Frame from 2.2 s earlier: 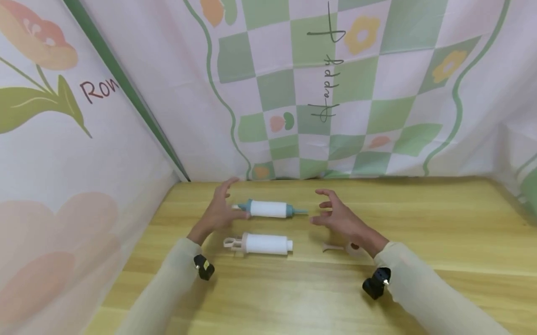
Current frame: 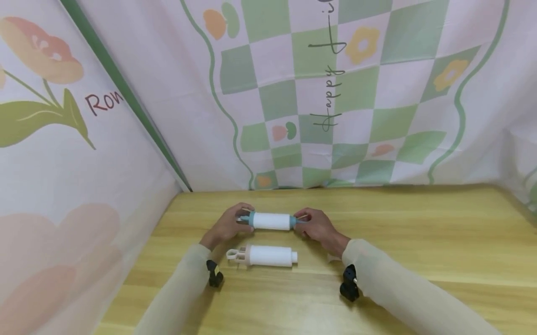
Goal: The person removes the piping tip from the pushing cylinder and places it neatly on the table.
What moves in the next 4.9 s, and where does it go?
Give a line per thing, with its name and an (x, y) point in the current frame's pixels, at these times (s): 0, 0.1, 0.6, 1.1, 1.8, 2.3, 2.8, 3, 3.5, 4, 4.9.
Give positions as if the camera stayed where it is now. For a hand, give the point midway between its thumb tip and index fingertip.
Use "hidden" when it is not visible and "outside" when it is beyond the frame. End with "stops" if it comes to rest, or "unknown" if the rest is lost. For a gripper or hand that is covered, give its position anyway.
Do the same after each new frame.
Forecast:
white pushing cylinder with blue handle: (270, 221) (269, 221) (271, 218) (284, 214) (302, 221) (308, 228) stops
blue screw ring: (293, 222) (292, 222) (296, 220) (310, 214) (332, 222) (341, 228) (346, 232) (347, 233) (344, 232) stops
long blue piping tip: (301, 221) (301, 221) (307, 221) (325, 215) (348, 223) (358, 229) (367, 233) (368, 234) (362, 233) stops
left hand: (265, 219) (264, 219) (266, 217) (275, 213) (289, 220) (294, 227) stops
right hand: (306, 222) (306, 222) (308, 218) (323, 213) (345, 220) (354, 226) (361, 225) stops

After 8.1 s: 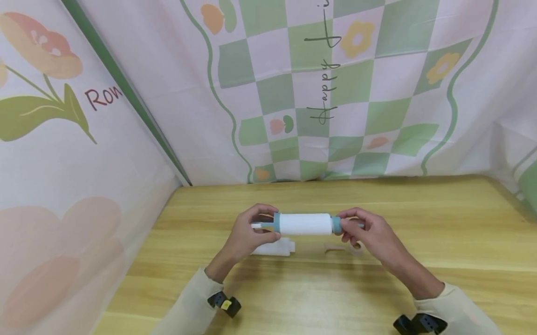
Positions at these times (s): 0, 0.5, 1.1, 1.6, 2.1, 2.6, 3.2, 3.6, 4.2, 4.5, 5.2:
white pushing cylinder with blue handle: (304, 223) (303, 224) (303, 225) (302, 224) (301, 225) (297, 220) (286, 211) (282, 209) (277, 206) (273, 203) (270, 205)
left hand: (290, 223) (290, 224) (290, 224) (289, 224) (289, 225) (284, 221) (275, 213) (272, 211) (268, 209) (265, 207) (263, 207)

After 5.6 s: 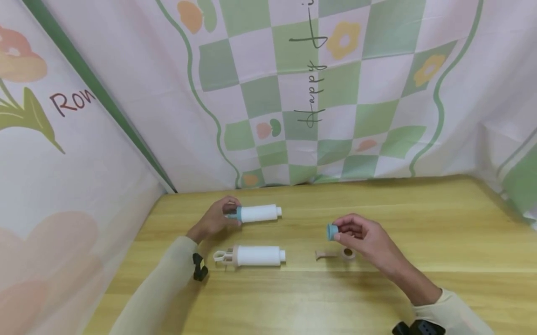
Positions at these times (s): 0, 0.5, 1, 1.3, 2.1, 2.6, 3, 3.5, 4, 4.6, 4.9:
blue screw ring: (332, 232) (332, 232) (332, 233) (331, 233) (328, 237) (329, 237) (326, 237) (325, 237) (324, 238) stops
left hand: (251, 215) (251, 215) (248, 212) (244, 212) (244, 208) (261, 208) (279, 215) (305, 226) (330, 239) stops
right hand: (345, 230) (346, 229) (346, 229) (345, 230) (342, 234) (342, 234) (340, 235) (339, 234) stops

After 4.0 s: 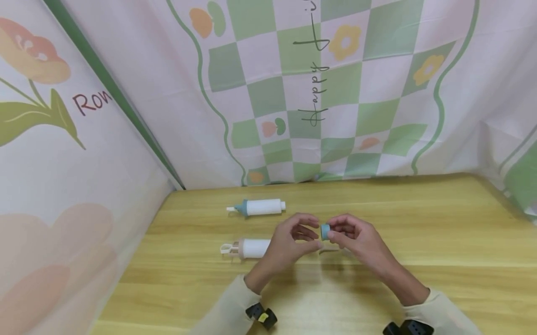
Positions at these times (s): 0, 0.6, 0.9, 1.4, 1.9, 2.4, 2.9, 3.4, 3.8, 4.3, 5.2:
long blue piping tip: hidden hidden hidden (328, 234) (329, 233) (328, 234) (313, 238) stops

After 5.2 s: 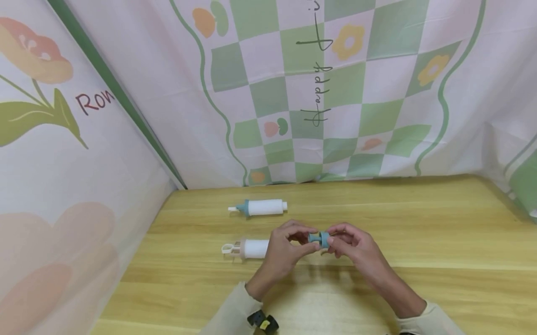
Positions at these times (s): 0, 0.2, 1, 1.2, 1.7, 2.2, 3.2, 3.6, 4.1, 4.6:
blue screw ring: (325, 240) (325, 240) (332, 234) (333, 233) (343, 228) (351, 226) (357, 211) (354, 209) (349, 206) (344, 205)
long blue piping tip: (315, 239) (315, 239) (320, 237) (320, 235) (322, 235) (319, 223) (320, 203) (320, 202) (321, 200) (320, 204)
left hand: (331, 239) (329, 238) (328, 239) (328, 238) (326, 241) (322, 229) (324, 205) (324, 206) (326, 203) (324, 208)
right hand: (338, 235) (339, 235) (345, 230) (347, 228) (358, 225) (363, 222) (367, 207) (364, 207) (361, 205) (353, 203)

